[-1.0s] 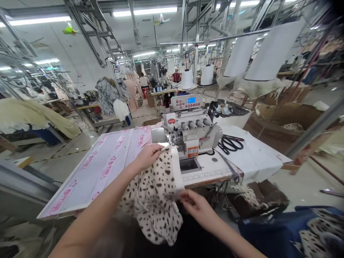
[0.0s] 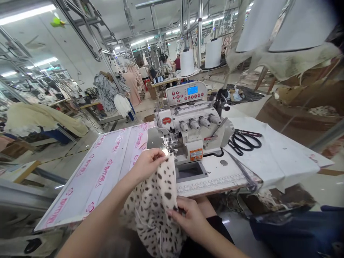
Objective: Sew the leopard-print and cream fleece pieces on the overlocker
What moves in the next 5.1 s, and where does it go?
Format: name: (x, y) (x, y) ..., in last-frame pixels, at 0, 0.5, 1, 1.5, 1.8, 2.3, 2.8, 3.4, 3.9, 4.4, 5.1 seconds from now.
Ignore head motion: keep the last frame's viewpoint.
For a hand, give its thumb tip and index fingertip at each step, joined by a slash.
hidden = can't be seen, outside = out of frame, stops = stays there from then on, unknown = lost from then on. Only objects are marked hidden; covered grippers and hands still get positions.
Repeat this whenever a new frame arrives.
leopard-print fleece piece: (155, 204) (156, 202) (158, 203) (158, 203) (158, 203) (158, 196) (158, 196) (163, 196) (162, 195) (156, 197) (132, 199)
left hand: (165, 158)/(164, 161) (165, 155)/(165, 152) (167, 154)/(164, 155) (164, 153)/(163, 149) (164, 151)/(163, 147) (162, 151)/(162, 148) (161, 150)/(162, 148) (164, 153)/(163, 158) (163, 151)/(162, 155) (160, 151)/(159, 155) (148, 150)/(148, 154)
right hand: (169, 212)/(171, 218) (170, 209)/(173, 215) (178, 157)/(177, 155) (173, 152)/(176, 153) (174, 151)/(175, 154) (174, 150)/(175, 153) (175, 168)/(176, 169) (182, 196)/(187, 203) (179, 190)/(184, 197) (167, 193)/(171, 199) (131, 190)/(140, 197)

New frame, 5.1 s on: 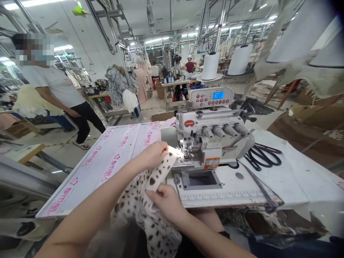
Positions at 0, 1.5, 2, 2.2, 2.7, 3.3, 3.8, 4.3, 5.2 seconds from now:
leopard-print fleece piece: (146, 201) (172, 211) (172, 211) (172, 212) (171, 212) (172, 207) (173, 207) (174, 206) (177, 201)
left hand: (165, 151)/(164, 155) (185, 160)/(184, 165) (184, 159)/(184, 162) (184, 159)/(184, 162) (185, 159)/(184, 161) (180, 153)/(182, 154) (179, 151)/(182, 152) (181, 155)/(181, 157) (179, 152)/(179, 156)
right hand: (146, 191)/(153, 200) (198, 164)/(196, 160) (192, 159)/(193, 159) (192, 159)/(194, 160) (192, 159)/(194, 161) (193, 154)/(194, 158) (197, 154)/(194, 156) (190, 191)/(194, 195) (194, 221)/(203, 232)

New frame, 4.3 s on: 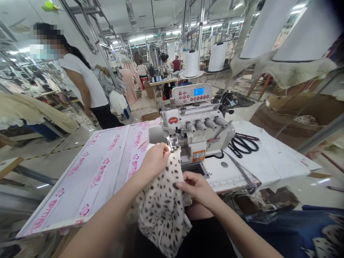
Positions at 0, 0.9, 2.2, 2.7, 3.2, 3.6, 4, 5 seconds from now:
leopard-print fleece piece: (163, 201) (166, 196) (161, 188) (164, 193) (157, 190) (160, 189) (156, 184) (158, 227)
cream fleece piece: hidden hidden hidden hidden hidden outside (181, 245) outside
right hand: (177, 185)/(182, 188) (182, 212)/(191, 221) (179, 175)/(190, 185) (187, 199)/(180, 193) outside/(169, 235) outside/(169, 247) outside/(172, 247) outside

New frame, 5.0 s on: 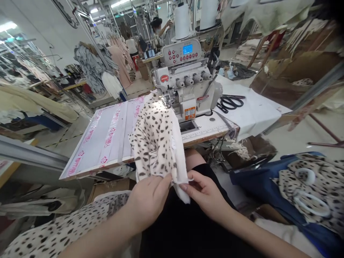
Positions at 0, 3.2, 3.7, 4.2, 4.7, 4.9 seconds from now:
leopard-print fleece piece: (156, 143) hidden (151, 137) (149, 124) (155, 122) (157, 124)
cream fleece piece: (180, 161) hidden (180, 131) (175, 123) (131, 136) (129, 139)

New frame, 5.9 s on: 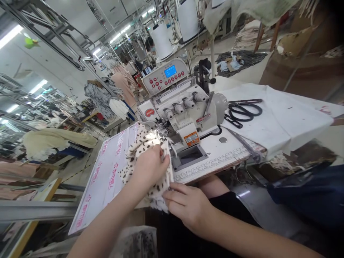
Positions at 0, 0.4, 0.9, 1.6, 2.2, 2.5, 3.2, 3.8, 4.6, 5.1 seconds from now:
leopard-print fleece piece: (145, 165) (147, 164) (151, 171) (150, 165) (151, 164) (145, 161) (141, 159) (142, 156) (142, 155) (144, 153)
cream fleece piece: (169, 174) (143, 201) (139, 207) (137, 205) (139, 202) (139, 202) (136, 201) (140, 204) (151, 196) (153, 198)
left hand: (166, 154)/(161, 157) (166, 152)/(164, 156) (162, 162)/(168, 154) (152, 158)/(153, 154) (150, 157)/(155, 152) (161, 161)/(167, 152) (162, 162)/(166, 152) (166, 163)/(162, 154) (156, 153)/(159, 148) (156, 155)/(164, 151)
right hand: (172, 205)/(166, 205) (175, 200)/(169, 203) (181, 195)/(176, 205) (180, 182)/(175, 189) (175, 185)/(172, 189) (177, 181)/(173, 189) (174, 169)/(168, 175) (181, 165)/(173, 155) (172, 157)/(172, 151) (172, 166)/(176, 170)

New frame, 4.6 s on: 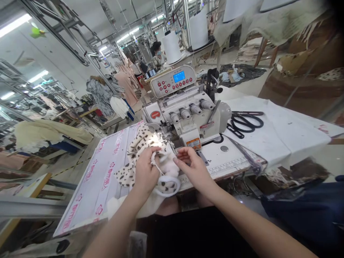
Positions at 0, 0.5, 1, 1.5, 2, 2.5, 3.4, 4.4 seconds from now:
cream fleece piece: (150, 201) (152, 203) (160, 201) (157, 201) (160, 201) (158, 200) hidden (157, 204)
left hand: (158, 156)/(162, 151) (158, 158)/(166, 155) (158, 167)/(168, 155) (159, 161)/(169, 148) (161, 164)/(169, 152) (159, 160)/(167, 148) (171, 187)/(176, 183) (159, 154)/(166, 148)
right hand: (174, 161)/(175, 155) (173, 170)/(176, 175) (175, 173)/(178, 178) (173, 165)/(179, 170) (174, 171)/(174, 173) (170, 169)/(170, 168) (175, 170)/(180, 180) (167, 161)/(176, 168)

